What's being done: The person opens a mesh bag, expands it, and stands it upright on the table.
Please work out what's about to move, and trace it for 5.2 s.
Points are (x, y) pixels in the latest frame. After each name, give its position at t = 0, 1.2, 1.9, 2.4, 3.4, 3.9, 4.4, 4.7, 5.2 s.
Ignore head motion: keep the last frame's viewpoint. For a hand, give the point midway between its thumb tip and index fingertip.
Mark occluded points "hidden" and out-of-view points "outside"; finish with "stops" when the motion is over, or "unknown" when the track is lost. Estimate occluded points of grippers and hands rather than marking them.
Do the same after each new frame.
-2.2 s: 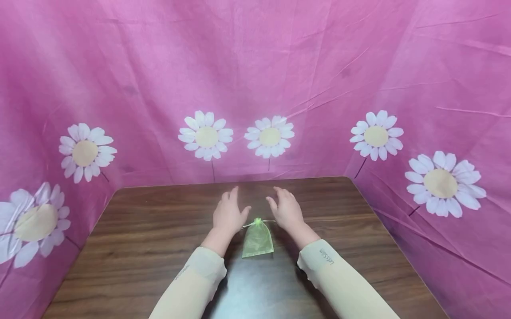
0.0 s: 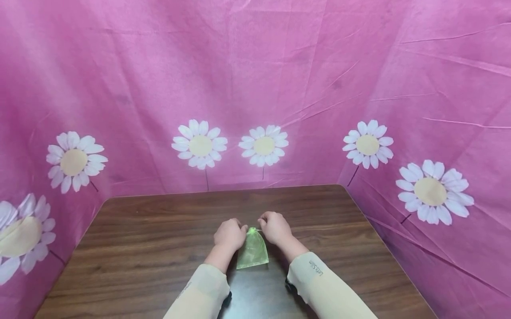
small green mesh drawstring bag: (252, 250) (252, 249) (254, 251) (256, 252) (263, 246) stops
right hand: (264, 223) (262, 231) (263, 232) (265, 234) (266, 225) (267, 228) (269, 230) stops

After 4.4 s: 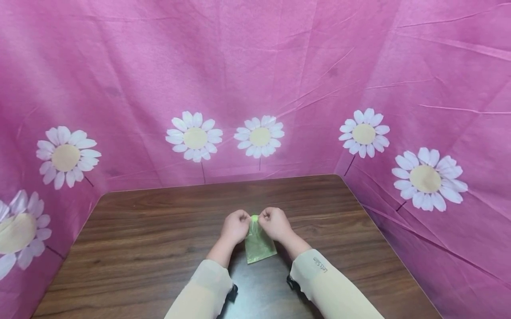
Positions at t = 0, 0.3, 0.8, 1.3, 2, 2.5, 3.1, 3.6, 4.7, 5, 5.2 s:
left hand: (254, 222) (254, 222) (252, 222) (249, 223) (246, 223) (242, 226) (245, 222) (258, 223) (253, 230) stops
right hand: (266, 222) (267, 222) (269, 221) (270, 222) (275, 220) (276, 223) (266, 225) (268, 230) stops

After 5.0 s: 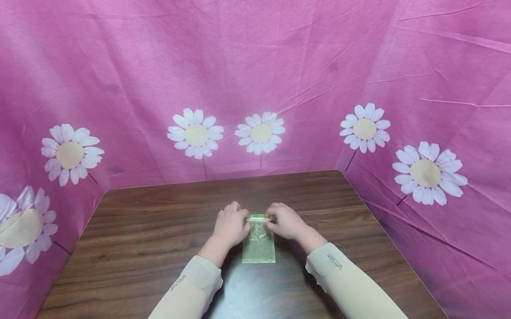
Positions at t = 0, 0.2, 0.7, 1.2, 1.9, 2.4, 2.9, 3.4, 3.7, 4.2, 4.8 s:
small green mesh drawstring bag: (259, 239) (259, 239) (260, 241) (264, 245) (262, 238) (261, 233) (257, 227) (257, 219) stops
left hand: (253, 223) (252, 224) (251, 227) (256, 231) (253, 213) (255, 216) (253, 214) (251, 207) stops
right hand: (271, 225) (272, 226) (273, 228) (273, 225) (274, 212) (274, 210) (276, 207) (278, 209) (278, 208) (279, 207) (276, 212)

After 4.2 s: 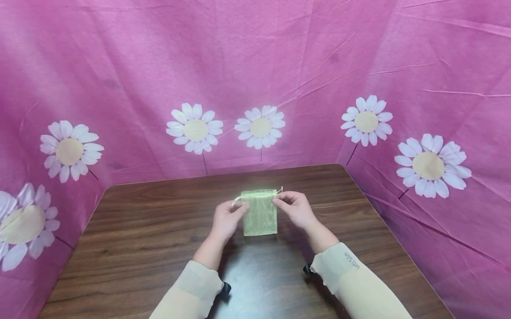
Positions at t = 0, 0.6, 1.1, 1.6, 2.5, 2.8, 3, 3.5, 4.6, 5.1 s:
small green mesh drawstring bag: (259, 213) (258, 212) (260, 213) (259, 215) (261, 217) (260, 216) (260, 218) (260, 217) (259, 221) (260, 225)
left hand: (252, 208) (251, 206) (251, 211) (251, 211) (251, 217) (250, 217) (250, 217) (251, 220) (252, 223) (254, 227)
right hand: (279, 203) (276, 207) (277, 207) (277, 218) (280, 218) (277, 220) (278, 220) (277, 221) (276, 225) (277, 226)

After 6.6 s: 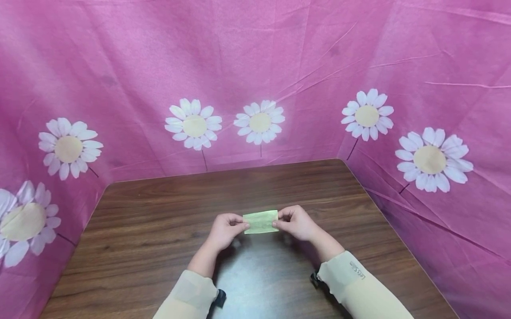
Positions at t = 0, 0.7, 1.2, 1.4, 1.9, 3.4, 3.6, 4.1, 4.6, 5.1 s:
small green mesh drawstring bag: (260, 222) (263, 212) (264, 210) (257, 214) (258, 217) (262, 223) stops
left hand: (253, 228) (255, 218) (258, 211) (250, 204) (263, 208) (268, 214) (270, 215) (272, 217) (254, 213) (253, 215)
right hand: (278, 227) (281, 215) (284, 207) (283, 205) (267, 208) (269, 216) (270, 216) (272, 219) (274, 218) (279, 220)

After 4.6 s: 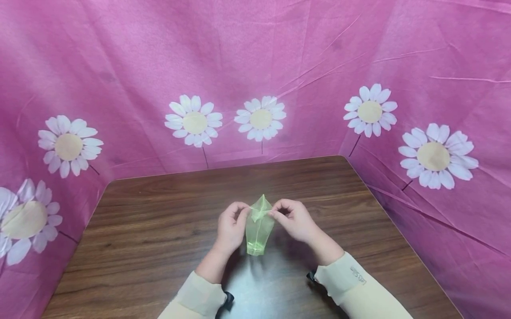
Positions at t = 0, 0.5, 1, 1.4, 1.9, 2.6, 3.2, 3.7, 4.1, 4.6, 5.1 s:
small green mesh drawstring bag: (259, 225) (261, 222) (261, 224) (264, 227) (259, 233) (265, 218) (262, 215) (262, 216) (263, 210) (264, 207) (264, 204)
left hand: (254, 211) (254, 213) (255, 215) (260, 220) (262, 220) (263, 222) (263, 219) (261, 220) (256, 222) stops

